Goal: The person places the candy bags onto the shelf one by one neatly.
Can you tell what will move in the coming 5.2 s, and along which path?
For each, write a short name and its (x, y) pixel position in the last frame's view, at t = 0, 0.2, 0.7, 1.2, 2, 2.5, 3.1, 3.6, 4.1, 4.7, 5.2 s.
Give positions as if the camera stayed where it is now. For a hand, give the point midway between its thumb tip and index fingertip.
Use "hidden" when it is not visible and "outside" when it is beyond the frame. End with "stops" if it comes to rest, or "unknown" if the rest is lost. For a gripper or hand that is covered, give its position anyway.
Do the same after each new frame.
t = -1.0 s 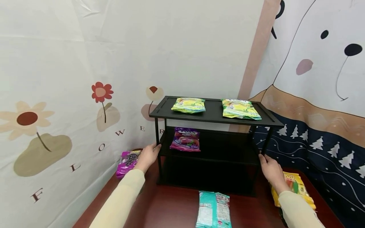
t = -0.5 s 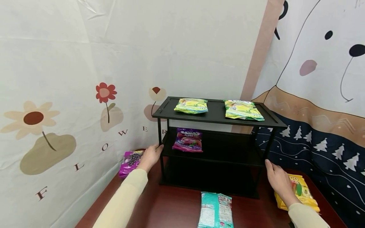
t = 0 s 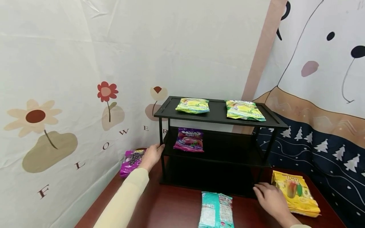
teal Fox's candy bag: (217, 211) (217, 211) (217, 211) (215, 215) (215, 214) (213, 193) (216, 199) (215, 216) (215, 215) (218, 212) (217, 211)
right hand: (249, 187) (233, 192) (202, 208) (200, 217) (205, 199) (211, 184) (213, 193) (210, 199) (209, 205) (217, 206) unknown

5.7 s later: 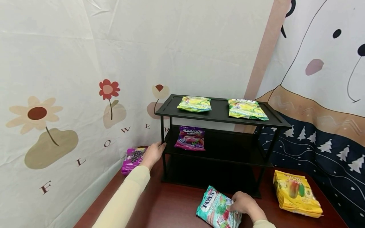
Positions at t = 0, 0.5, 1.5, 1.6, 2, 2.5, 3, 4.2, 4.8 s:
teal Fox's candy bag: (218, 209) (218, 208) (215, 202) (214, 200) (213, 193) (213, 183) (220, 171) (240, 153) (239, 152)

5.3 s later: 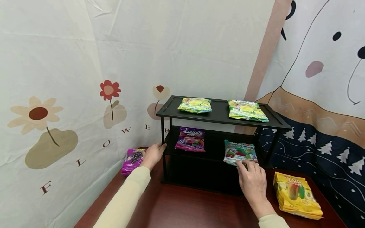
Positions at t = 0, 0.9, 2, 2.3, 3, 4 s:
right hand: (232, 164) (231, 164) (229, 165) (229, 165) (228, 166) (267, 181)

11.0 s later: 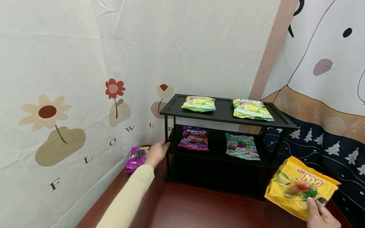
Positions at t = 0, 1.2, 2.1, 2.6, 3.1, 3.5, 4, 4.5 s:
yellow Lot 100 mango candy bag: (301, 189) (257, 192) (246, 196) (241, 191) (241, 192) (242, 191) (242, 191) (241, 186)
right hand: (309, 198) (264, 196) (249, 196) (249, 191) (250, 190) (232, 206) (231, 217) (238, 202)

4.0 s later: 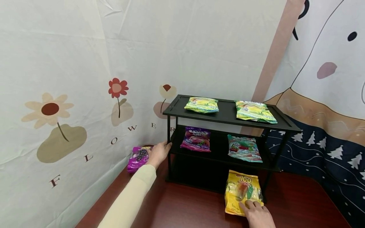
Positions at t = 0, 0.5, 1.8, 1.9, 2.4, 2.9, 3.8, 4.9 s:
yellow Lot 100 mango candy bag: (244, 193) (243, 187) (242, 184) (242, 184) (242, 182) (243, 180) (241, 177) (241, 176)
right hand: (232, 219) (240, 204) (231, 211) (231, 211) (231, 210) (233, 208) (232, 204) (233, 197)

